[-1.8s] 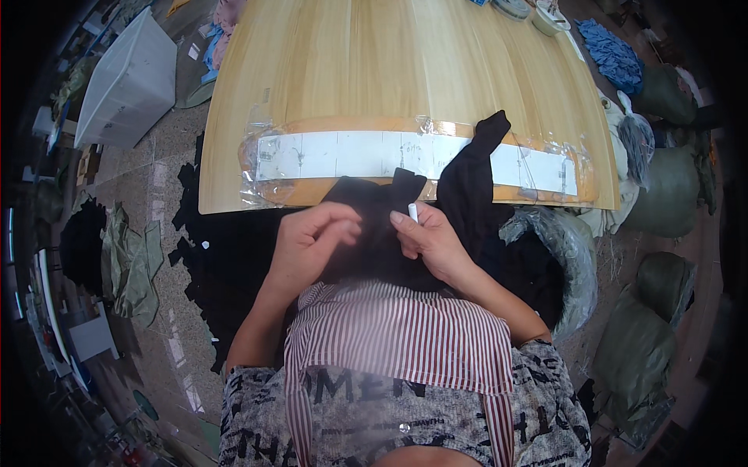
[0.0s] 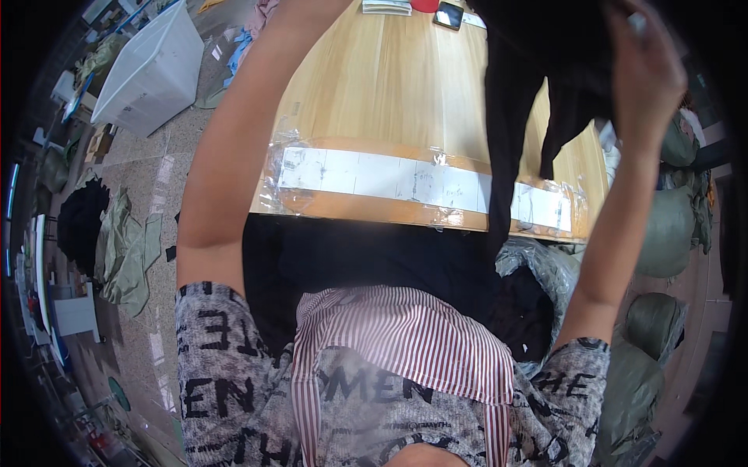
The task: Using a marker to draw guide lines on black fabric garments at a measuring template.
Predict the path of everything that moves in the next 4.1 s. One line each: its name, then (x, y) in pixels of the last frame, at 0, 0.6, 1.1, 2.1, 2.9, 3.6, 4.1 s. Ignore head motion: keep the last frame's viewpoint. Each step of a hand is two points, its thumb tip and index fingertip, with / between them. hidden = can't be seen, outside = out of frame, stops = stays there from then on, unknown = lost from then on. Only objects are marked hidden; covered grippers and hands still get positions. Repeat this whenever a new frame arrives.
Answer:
white marker pen: hidden (433, 190) (429, 193) (417, 174) (372, 164) (468, 105) (372, 250)
brownish-black garment: (543, 53) (413, 124) (420, 129) (419, 127) (415, 121) (293, 72) hidden
left hand: outside (312, 167)/(314, 163) (315, 174)/(323, 167) (417, 232)/(414, 186) (418, 228)/(414, 184) (151, 110)/(155, 107) (271, 288)/(272, 284)
right hand: (595, 45)/(599, 28) (435, 193)/(426, 183) (438, 194)/(426, 185) (410, 175)/(409, 172) (363, 168)/(368, 163) (480, 102)/(470, 104) (375, 250)/(369, 244)

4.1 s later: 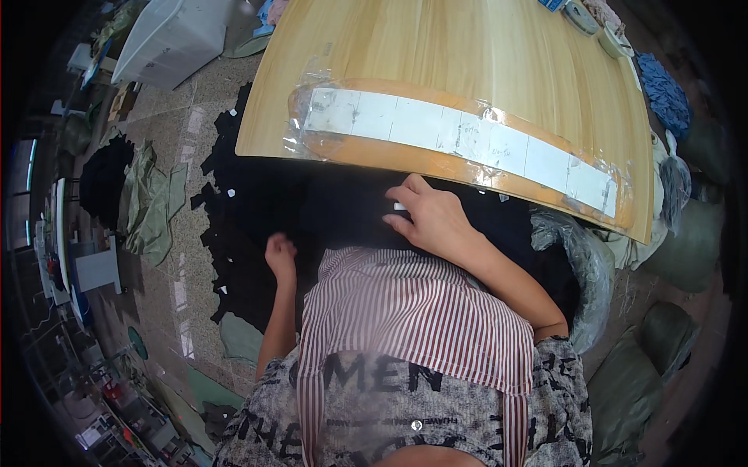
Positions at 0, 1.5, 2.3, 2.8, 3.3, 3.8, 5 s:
white marker pen: (400, 207) (381, 206) (456, 181) (450, 202) (507, 160) (481, 147) (452, 124)
navy-black garment: (356, 210) (393, 242) (397, 217) (368, 229) (404, 190) (397, 178) (391, 186)
left hand: (289, 244)/(289, 240) (329, 227)/(332, 210) (368, 211)/(376, 199) (322, 247)/(318, 238) (338, 139)/(339, 138) (330, 116)/(332, 115) (440, 173)/(451, 146)
right hand: (403, 207)/(397, 199) (371, 221)/(360, 208) (424, 186)/(428, 177) (411, 224)/(408, 212) (480, 146)/(482, 148) (470, 139)/(478, 139) (443, 121)/(442, 122)

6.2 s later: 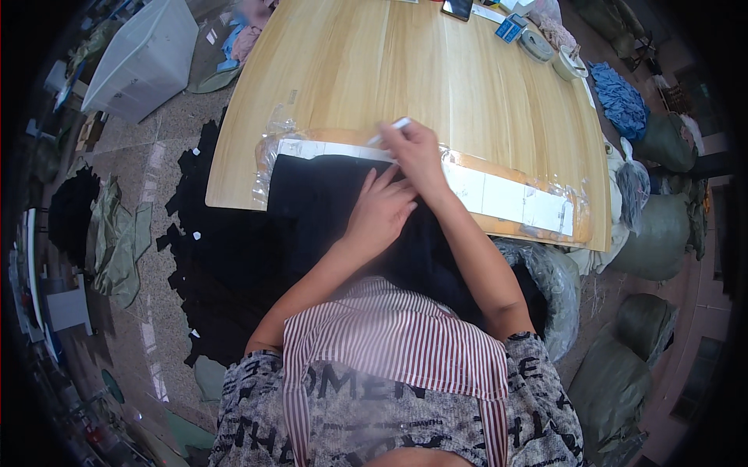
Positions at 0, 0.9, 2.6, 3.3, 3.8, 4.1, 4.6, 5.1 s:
white marker pen: (389, 131) (418, 213) (423, 175) (430, 182) (428, 189) (445, 171) (414, 174) (413, 164)
navy-black garment: (351, 222) (358, 238) (427, 126) (428, 125) stops
left hand: (407, 208)/(411, 185) (364, 171)/(368, 162) (298, 151)/(302, 146) (296, 163)/(301, 161) (398, 202)/(402, 180) (410, 225)/(411, 184) stops
right hand: (384, 133)/(387, 143) (402, 207)/(391, 204) (425, 182)/(418, 175) (427, 185)/(421, 175) (431, 186)/(426, 181) (428, 172)/(424, 171) (407, 174)/(408, 170) (402, 166)/(409, 165)

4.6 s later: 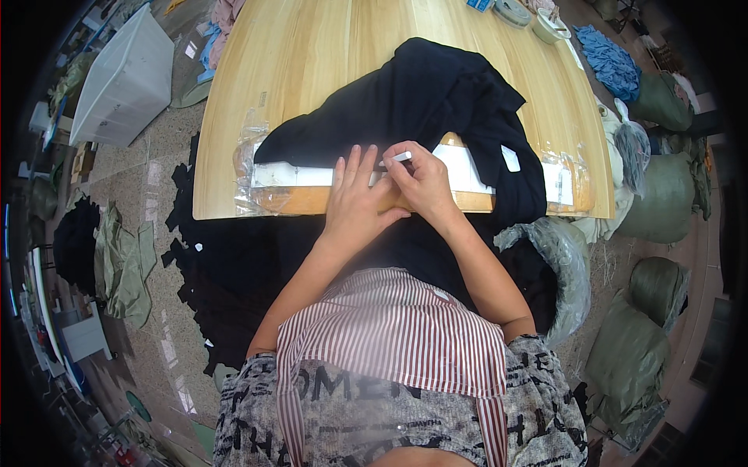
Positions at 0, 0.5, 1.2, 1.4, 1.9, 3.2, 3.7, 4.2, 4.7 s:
white marker pen: (397, 159) (394, 148) (380, 120) (444, 133) (415, 30) (443, 223) (508, 252) (454, 224) (393, 255)
navy-black garment: (411, 103) (414, 102) (423, 98) (414, 97) (316, 6) (233, 285) (244, 274) (244, 274) hidden
left hand: (402, 213)/(394, 170) (402, 211)/(393, 168) (394, 179)/(395, 151) (397, 144)/(380, 113) (179, 23)/(180, 26) (271, 312)/(278, 315) (247, 332)/(258, 330) (230, 250)/(230, 244) (273, 245)/(275, 240)
right hand: (389, 160)/(391, 155) (383, 152)/(391, 150) (371, 119)/(372, 124) (455, 124)/(448, 128) (433, 22)/(405, 27) (443, 211)/(438, 221) (513, 240)/(504, 246) (441, 228)/(433, 225) (371, 280)/(379, 278)

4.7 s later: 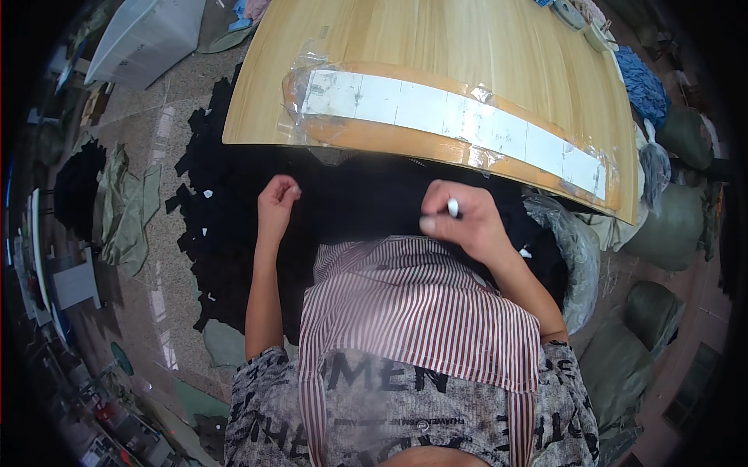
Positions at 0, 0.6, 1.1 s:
white marker pen: (452, 207) (429, 190) (409, 176)
navy-black garment: (374, 204) (491, 261) (414, 243)
left hand: (297, 191)/(301, 187) (359, 247)/(350, 245) (313, 246)/(292, 227)
right hand: (425, 231)/(433, 230) (648, 353)/(643, 353) (392, 194)/(380, 201)

